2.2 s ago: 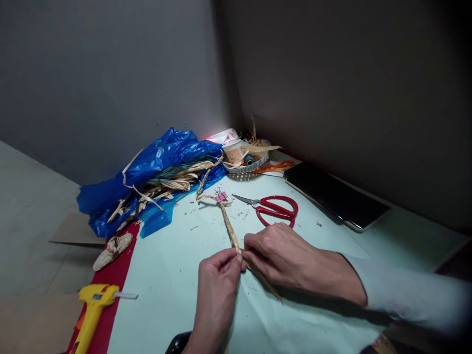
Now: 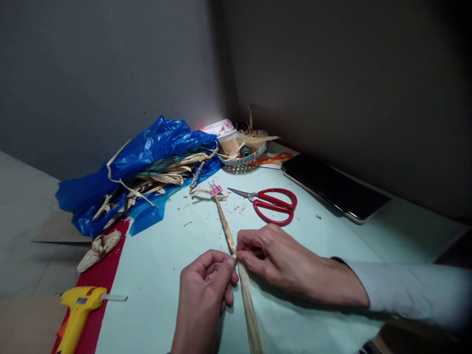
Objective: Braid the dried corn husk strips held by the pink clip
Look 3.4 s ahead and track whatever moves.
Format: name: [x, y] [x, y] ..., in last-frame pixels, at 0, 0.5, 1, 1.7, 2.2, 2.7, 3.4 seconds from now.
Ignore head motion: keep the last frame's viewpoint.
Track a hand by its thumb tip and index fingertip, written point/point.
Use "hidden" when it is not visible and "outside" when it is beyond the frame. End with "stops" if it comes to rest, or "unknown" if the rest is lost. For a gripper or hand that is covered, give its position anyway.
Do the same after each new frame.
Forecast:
left hand: [238, 254]/[235, 269] [241, 273]/[253, 281] [235, 279]/[238, 270] [249, 254]/[244, 257] [245, 252]/[240, 268] [245, 252]/[241, 266] [241, 252]/[241, 264]
right hand: [244, 255]/[255, 266] [242, 258]/[251, 268] [239, 259]/[243, 261] [246, 261]/[250, 268] [252, 256]/[261, 267] [253, 256]/[266, 274] [253, 266]/[264, 272]

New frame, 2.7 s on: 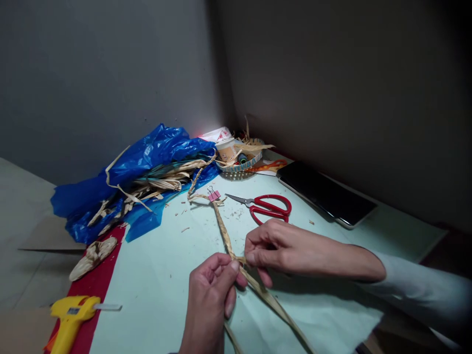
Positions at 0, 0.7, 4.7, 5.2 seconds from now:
single dried corn husk strip: hidden hidden [284, 254] [261, 266]
right hand: [249, 261]/[262, 278] [250, 270]/[260, 276] [325, 237]/[334, 245] [264, 259]/[267, 265]

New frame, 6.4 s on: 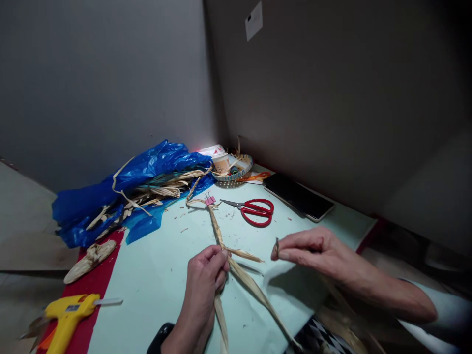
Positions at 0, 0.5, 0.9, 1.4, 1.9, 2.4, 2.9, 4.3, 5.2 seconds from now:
braided corn husk strips: [221, 243] [221, 244] [220, 244] [222, 242] [225, 241] [227, 240] [222, 241] [226, 248] [230, 248]
single dried corn husk strip: [324, 281] [309, 271] [233, 256] [234, 251] [236, 250] hidden hidden hidden hidden
left hand: [229, 248]/[229, 258] [230, 248]/[227, 261] [231, 253]/[228, 261] [231, 248]/[230, 257] [235, 246]/[233, 255] [235, 247]/[238, 257] [231, 249]/[234, 251] [228, 259]/[230, 274] [232, 256]/[232, 254]
right hand: [281, 251]/[276, 260] [268, 242]/[263, 253] [235, 254]/[232, 252] [235, 250]/[243, 254] [241, 249]/[246, 256] [243, 257]/[250, 267] [235, 268]/[231, 269] [235, 254]/[238, 264] [233, 252]/[235, 267]

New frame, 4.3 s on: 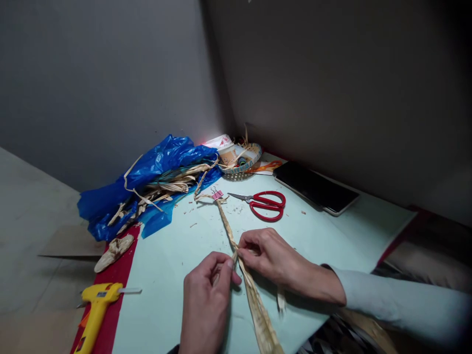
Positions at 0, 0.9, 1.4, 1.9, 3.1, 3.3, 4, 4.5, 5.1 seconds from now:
left hand: [235, 258]/[237, 272] [239, 255]/[240, 252] [251, 256]/[253, 257] [244, 249]/[244, 268] [243, 253]/[239, 253] [243, 255]/[233, 252] [237, 260]/[238, 267] [242, 282]/[246, 263] [265, 303]/[254, 262]
right hand: [243, 251]/[246, 262] [240, 251]/[242, 265] [243, 249]/[244, 267] [251, 255]/[253, 261] [240, 260]/[243, 268] [241, 261]/[245, 271] [243, 256]/[245, 266] [246, 260]/[247, 267] [245, 256]/[245, 261]

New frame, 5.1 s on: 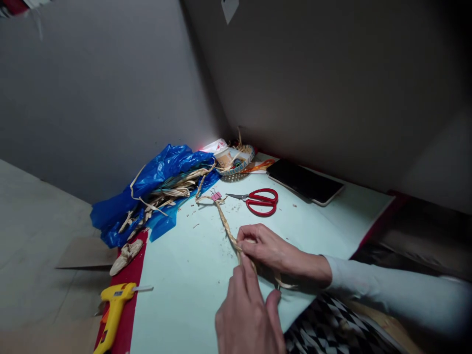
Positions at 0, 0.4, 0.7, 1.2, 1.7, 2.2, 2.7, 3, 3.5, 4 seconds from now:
left hand: [261, 288]/[250, 253] [245, 242]/[242, 250] [243, 248]/[243, 265] [242, 252]/[244, 267] [246, 251]/[248, 252] [245, 252]/[246, 251] [238, 257]/[240, 262] [245, 275]/[251, 265] [236, 264]/[239, 266] [247, 248]/[247, 247]
right hand: [241, 248]/[242, 252] [240, 245]/[243, 252] [245, 246]/[252, 258] [253, 262]/[248, 266] [253, 278]/[243, 277] [238, 255]/[244, 266] [242, 250]/[246, 258] [244, 249]/[248, 259] [241, 249]/[241, 253] [250, 248]/[249, 258]

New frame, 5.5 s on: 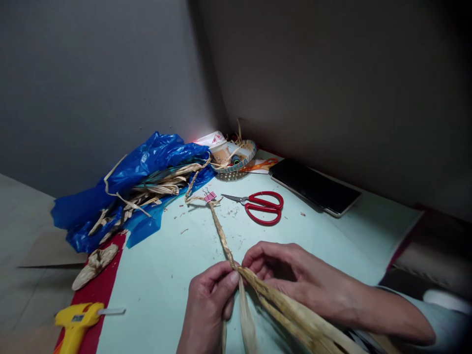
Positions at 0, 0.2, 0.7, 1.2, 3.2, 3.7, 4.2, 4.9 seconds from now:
red-handled scissors: [257, 206] [257, 206] [257, 206] [257, 206] [281, 286] [263, 285] [266, 291] [265, 207]
left hand: [243, 269]/[245, 268] [244, 269]/[246, 268] [245, 272]/[247, 270] [245, 272]/[249, 271] [236, 273]/[235, 270] [235, 270]/[236, 266] unknown
right hand: [253, 283]/[244, 278] [253, 287]/[244, 280] [259, 275]/[239, 279] [242, 253]/[237, 257] [294, 324]/[272, 273] [267, 301]/[266, 296] [265, 297]/[262, 307] [266, 220]/[263, 216]

